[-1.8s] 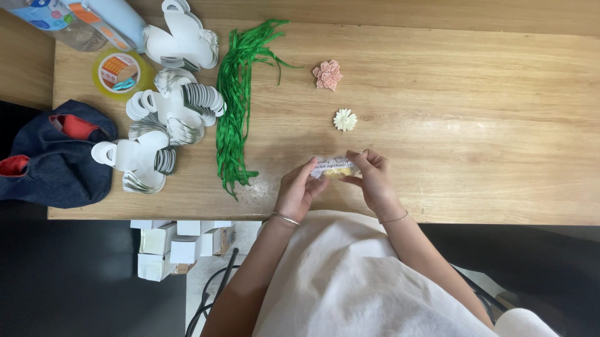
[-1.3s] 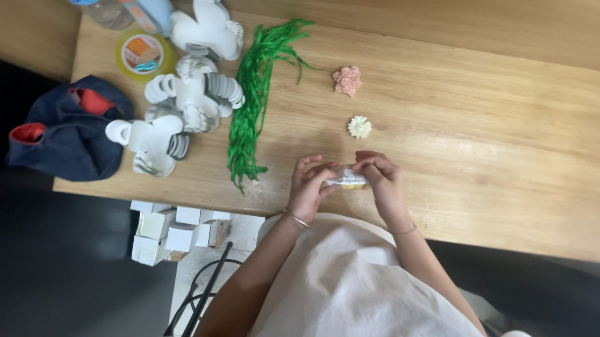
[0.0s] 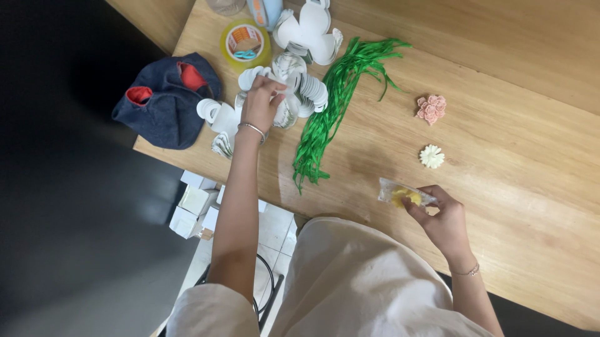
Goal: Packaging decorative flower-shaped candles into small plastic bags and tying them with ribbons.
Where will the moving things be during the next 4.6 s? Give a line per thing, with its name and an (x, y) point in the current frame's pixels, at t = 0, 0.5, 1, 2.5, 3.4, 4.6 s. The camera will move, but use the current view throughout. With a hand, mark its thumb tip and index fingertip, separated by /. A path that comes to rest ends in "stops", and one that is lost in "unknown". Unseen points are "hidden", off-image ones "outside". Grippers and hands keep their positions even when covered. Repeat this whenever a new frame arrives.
yellow flower candle in clear plastic bag: (405, 196) (407, 197) (453, 188) (390, 179) (395, 179) hidden
green and white folding paper gift box: (286, 89) (284, 86) (338, 107) (389, 182) (395, 183) (392, 171)
left hand: (282, 97)/(284, 89) (284, 103)/(272, 98) (369, 137)/(362, 140) (371, 179)/(367, 170) (391, 188)/(379, 164) (389, 190)/(378, 152)
right hand: (406, 204)/(415, 195) (406, 205)/(415, 195) (451, 194)/(454, 190) (387, 177)/(394, 184) (411, 188)/(423, 183) (390, 185)/(393, 181)

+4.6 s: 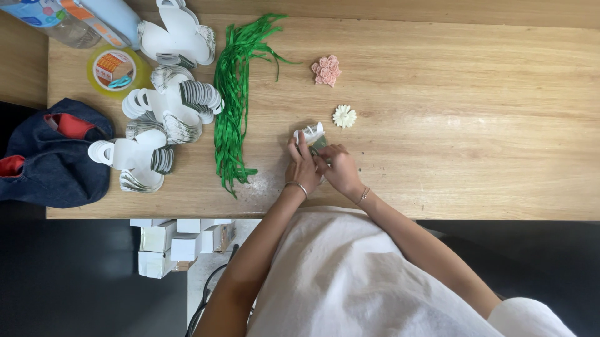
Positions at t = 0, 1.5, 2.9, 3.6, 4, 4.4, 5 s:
green and white folding paper gift box: (315, 145) (316, 150) (321, 149) (317, 150) (313, 151) (312, 147) (305, 127)
left hand: (322, 163)/(297, 131) (318, 160)/(315, 136) (317, 152)/(312, 145) (313, 154)/(309, 144) (311, 159)/(308, 149) (272, 131)/(272, 125) (237, 107)/(235, 111)
right hand: (315, 159)/(318, 155) (323, 152)/(322, 144) (343, 155)/(348, 136) (321, 158)/(322, 143) (313, 156)/(314, 150) (317, 144)/(315, 141) (307, 135)/(306, 131)

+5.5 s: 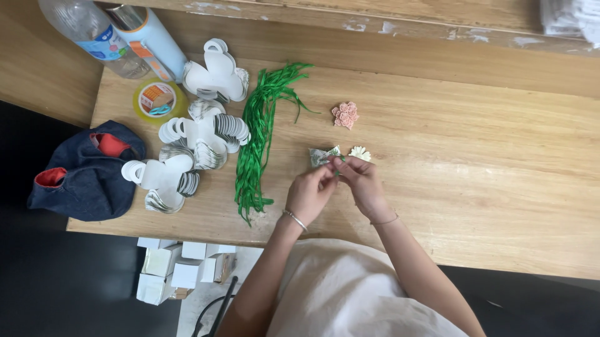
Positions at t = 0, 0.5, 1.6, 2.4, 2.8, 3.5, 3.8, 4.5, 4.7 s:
green and white folding paper gift box: (324, 156) (324, 156) (335, 172) (355, 178) stops
single green ribbon: (337, 168) (362, 201) (330, 167) (323, 167) (325, 164) (334, 158) (333, 162) stops
left hand: (336, 180)/(331, 177) (349, 220)/(342, 220) (320, 172)/(327, 165) (293, 151)/(290, 151) (315, 152)/(310, 145) (333, 161)/(331, 156) (330, 162)/(321, 149) (323, 160)/(319, 147) (322, 162)/(316, 150)
right hand: (338, 162)/(330, 162) (373, 168)/(366, 169) (328, 175)/(333, 173) (349, 183)/(344, 176) (354, 171)/(345, 163) (335, 166)/(331, 163) (340, 174)/(334, 157) (344, 162)/(344, 154) (340, 166)/(340, 161)

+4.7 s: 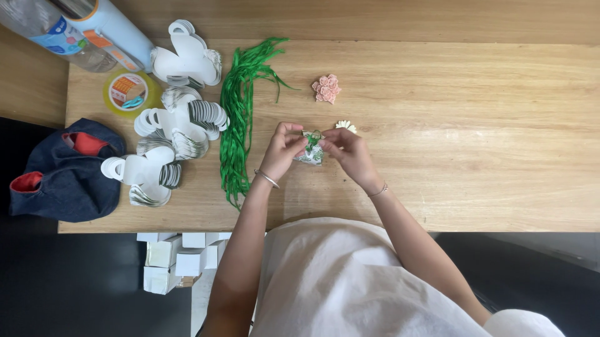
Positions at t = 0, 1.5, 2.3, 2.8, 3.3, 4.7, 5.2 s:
single green ribbon: (312, 139) (310, 146) (316, 156) (319, 158) (319, 148) (316, 153) (315, 154)
left hand: (306, 141)/(300, 128) (307, 152)/(303, 149) (310, 148)/(306, 158) (308, 159)/(312, 159) (309, 147)/(313, 144) (310, 158)/(310, 153) (312, 158)/(312, 146)
right hand: (324, 143)/(324, 138) (317, 159)/(319, 151) (333, 156)/(332, 160) (331, 159)/(327, 157) (325, 153)/(321, 150) (322, 157)/(317, 153) (320, 156)/(318, 152)

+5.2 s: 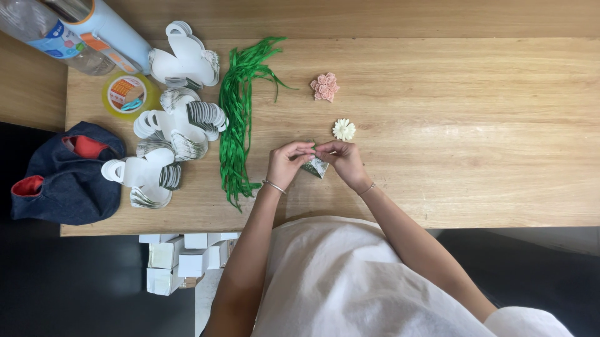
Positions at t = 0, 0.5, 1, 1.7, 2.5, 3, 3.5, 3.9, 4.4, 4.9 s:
left hand: (311, 156)/(312, 144) (312, 157)/(313, 141) (315, 153)/(309, 148) (314, 157)/(310, 154) (313, 158)/(314, 154) (315, 156)/(308, 152) (316, 156)/(310, 148) (313, 157)/(310, 152) (314, 159)/(305, 157) (313, 160)/(309, 153)

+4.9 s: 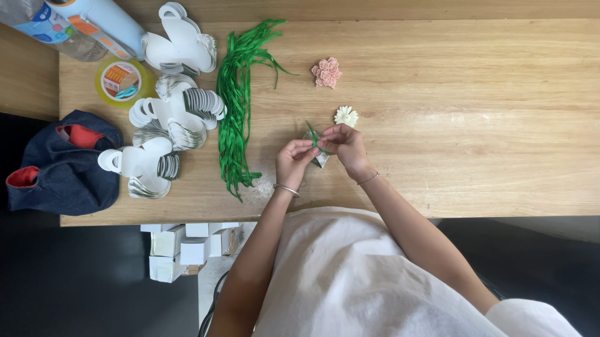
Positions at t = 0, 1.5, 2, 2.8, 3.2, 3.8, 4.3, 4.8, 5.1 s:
green and white folding paper gift box: (319, 153) (319, 153) (319, 153) (320, 138) (308, 88) (271, 129) (286, 139) stops
single green ribbon: (316, 141) (315, 145) (315, 144) (327, 126) (321, 76) (296, 88) (295, 104) (302, 94) (307, 94)
left hand: (315, 149)/(311, 142) (307, 154)/(299, 144) (305, 151)/(297, 144) (287, 193)/(286, 190) (277, 185)/(272, 177) (281, 138)/(279, 103) (302, 148)/(287, 115) (298, 142)/(281, 120) (308, 145)/(281, 116)
right hand: (323, 142)/(325, 133) (332, 137)/(330, 136) (335, 136)/(334, 137) (326, 129)/(326, 125) (321, 79)/(322, 74) (301, 89)/(285, 71) (304, 116)/(309, 113) (311, 110)/(313, 104) (323, 106)/(322, 100)

